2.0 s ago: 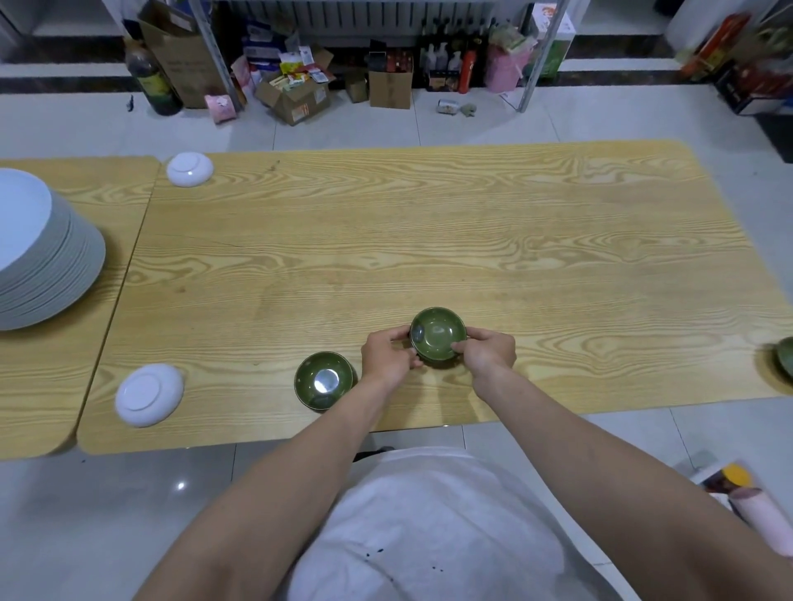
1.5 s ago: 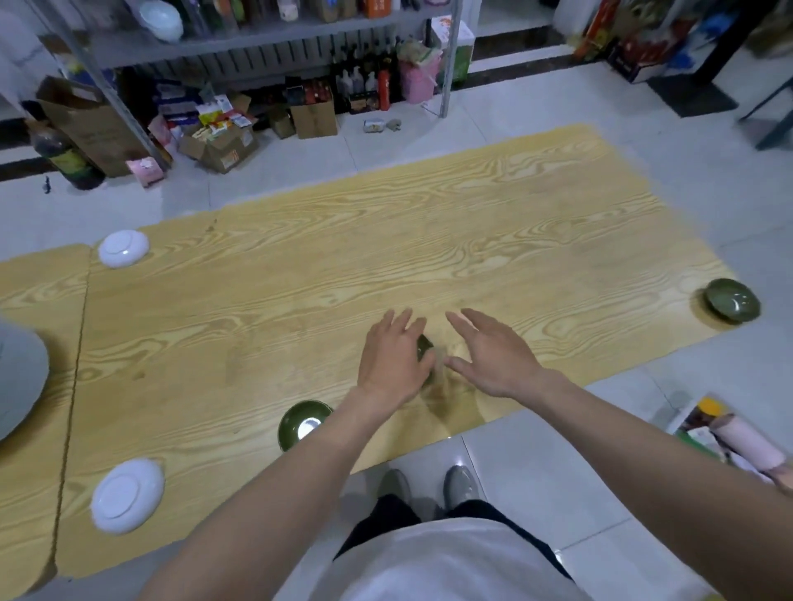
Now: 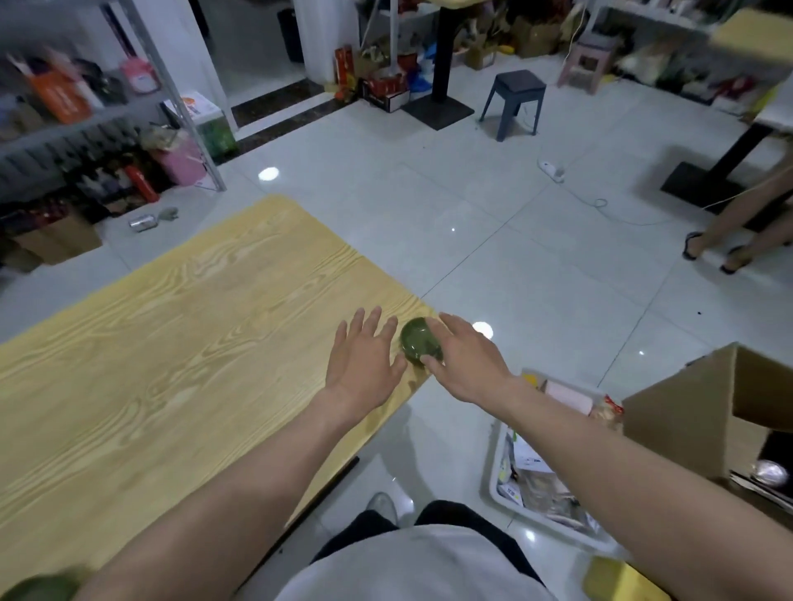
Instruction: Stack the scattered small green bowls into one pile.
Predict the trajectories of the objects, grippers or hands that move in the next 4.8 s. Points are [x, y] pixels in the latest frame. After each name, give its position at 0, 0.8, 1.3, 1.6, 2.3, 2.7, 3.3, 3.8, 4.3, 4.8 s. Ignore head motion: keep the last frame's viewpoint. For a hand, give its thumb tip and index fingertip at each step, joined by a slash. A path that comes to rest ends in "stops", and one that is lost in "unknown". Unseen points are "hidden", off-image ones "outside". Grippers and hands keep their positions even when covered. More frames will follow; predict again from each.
small green bowl: [421, 341] [416, 346] [363, 356] [317, 399] outside outside outside outside outside outside
left hand: [402, 348]/[390, 310] [385, 351]/[366, 326] [332, 373]/[303, 352] [290, 443]/[253, 422] outside outside outside outside outside outside
right hand: [424, 352]/[429, 316] [436, 346]/[432, 338] [386, 350]/[375, 339] [345, 388]/[330, 376] outside/[153, 586] outside outside outside outside outside

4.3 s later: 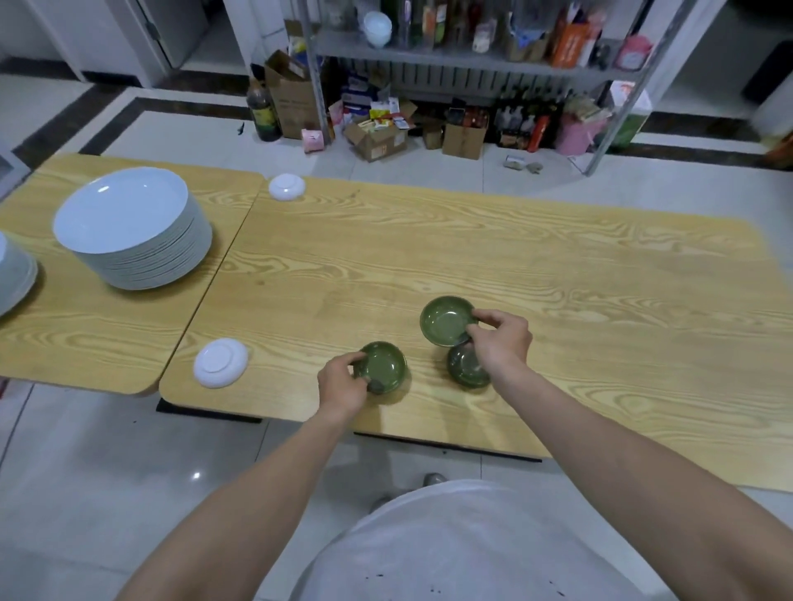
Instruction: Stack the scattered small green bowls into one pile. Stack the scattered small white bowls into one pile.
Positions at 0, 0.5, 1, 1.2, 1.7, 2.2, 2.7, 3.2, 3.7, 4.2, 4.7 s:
small green bowl: [447, 321] [491, 311] [508, 320] [498, 330] [477, 355] stops
small green bowl: [379, 368] [454, 344] [471, 353] [473, 357] [473, 365] hidden hidden hidden hidden hidden hidden
left hand: [364, 380]/[363, 356] [439, 350]/[441, 326] [457, 359]/[457, 333] [457, 362]/[457, 334] [449, 366]/[453, 343] [447, 370]/[454, 345] [448, 341]/[443, 326] [388, 259]/[366, 224] [299, 228]/[275, 192] [273, 185]/[253, 155] [266, 167]/[251, 147]
right hand: [472, 329]/[471, 311] [513, 322]/[515, 303] [531, 333]/[535, 314] [522, 339]/[521, 320] [501, 359]/[498, 346] [492, 360]/[492, 350] [484, 333]/[485, 313] [416, 266]/[415, 214] [337, 236]/[338, 181] [301, 182]/[300, 135] [290, 174]/[295, 138]

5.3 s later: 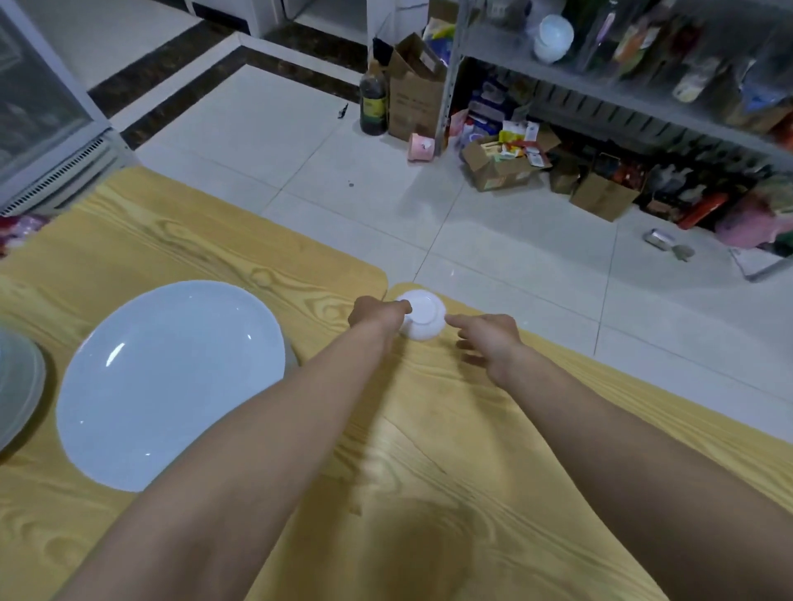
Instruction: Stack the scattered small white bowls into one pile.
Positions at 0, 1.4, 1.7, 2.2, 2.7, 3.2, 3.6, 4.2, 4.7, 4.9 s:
small white bowl: [420, 315] [420, 360] [419, 370] stops
left hand: [408, 308]/[387, 314] [389, 350]/[399, 348] [387, 376]/[392, 362] [399, 393]/[396, 384] [388, 506]/[377, 437] outside outside outside outside outside
right hand: [442, 317]/[456, 326] [435, 386]/[437, 367] [437, 403]/[436, 367] [427, 429]/[436, 373] [423, 547]/[440, 459] outside outside outside outside outside

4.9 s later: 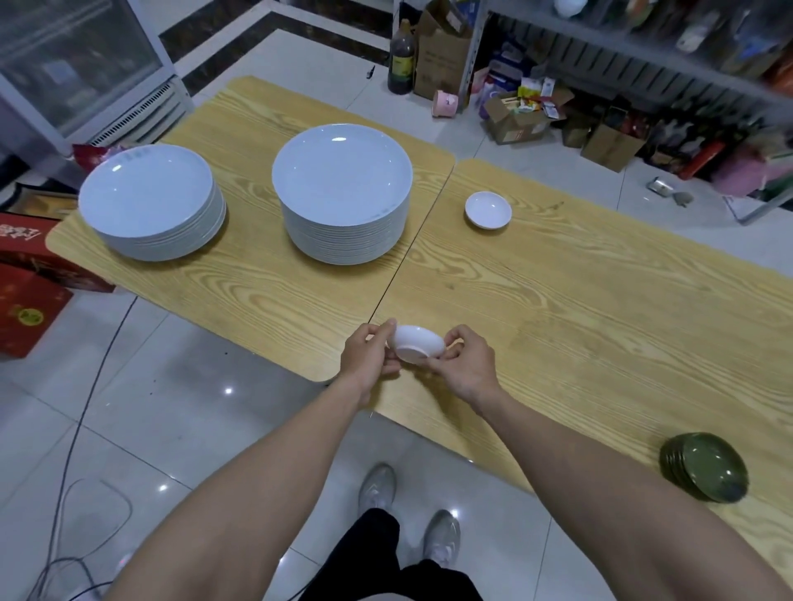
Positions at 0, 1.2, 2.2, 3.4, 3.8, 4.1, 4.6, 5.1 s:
small white bowl: [488, 209] [488, 209] [488, 209] [495, 215] [534, 229] [609, 270] [785, 396] outside
small white bowl: [416, 343] [487, 316] [583, 252] [558, 225] [592, 222] [672, 263] outside outside
left hand: [392, 322]/[390, 339] [441, 308]/[435, 271] [522, 247]/[510, 219] [471, 224]/[478, 214] [509, 235]/[517, 224] [577, 271]/[590, 258] [742, 390]/[758, 376] [788, 449]/outside
right hand: [419, 368]/[443, 350] [508, 342]/[517, 332] [599, 279]/[608, 271] [565, 243]/[574, 241] [600, 245]/[611, 241] [675, 292]/[692, 288] outside outside

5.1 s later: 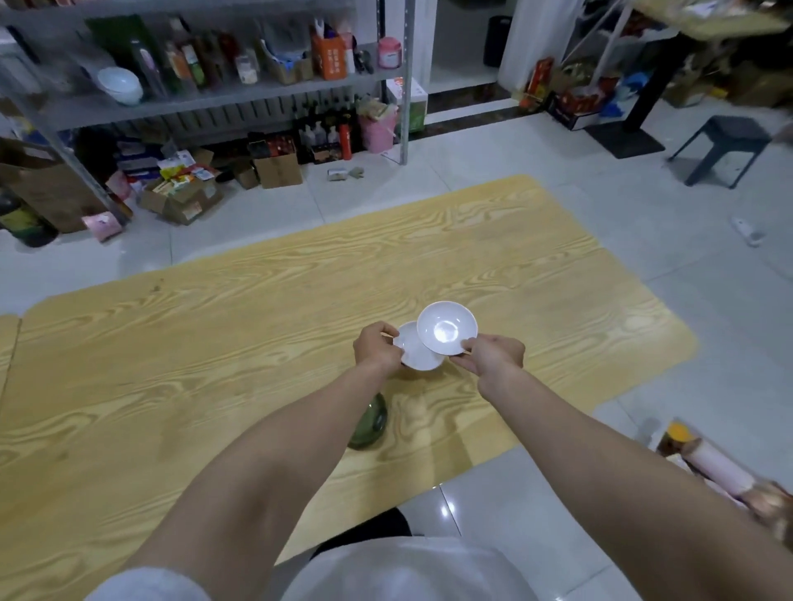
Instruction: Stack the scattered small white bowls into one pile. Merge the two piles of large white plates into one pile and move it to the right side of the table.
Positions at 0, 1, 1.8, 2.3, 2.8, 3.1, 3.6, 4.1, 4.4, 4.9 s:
small white bowl: [447, 327] [425, 352] [419, 355] stops
left hand: [396, 354]/[399, 338] [396, 361]/[406, 344] [395, 316]/[386, 278] [213, 312]/[178, 250] outside outside outside outside outside outside
right hand: [461, 351]/[468, 341] [437, 364]/[447, 358] [405, 339]/[411, 288] [277, 316]/[276, 242] outside outside outside outside outside outside

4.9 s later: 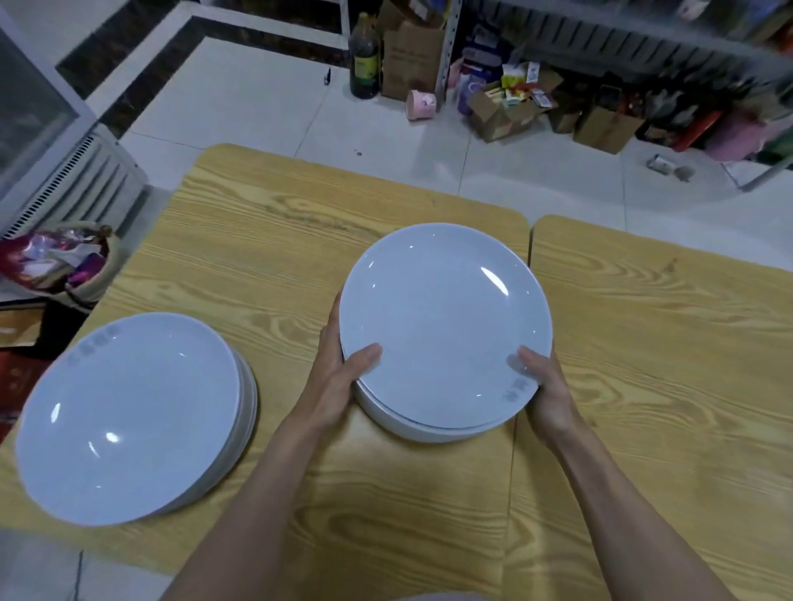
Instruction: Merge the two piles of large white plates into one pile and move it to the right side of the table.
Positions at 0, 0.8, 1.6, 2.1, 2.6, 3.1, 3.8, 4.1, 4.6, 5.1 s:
tall stack of large white plates: [445, 331] [558, 363] outside outside outside outside outside outside outside outside
left hand: [382, 346]/[369, 290] [450, 367]/[408, 270] unknown
right hand: [505, 353]/[493, 323] [709, 445]/[718, 333] unknown

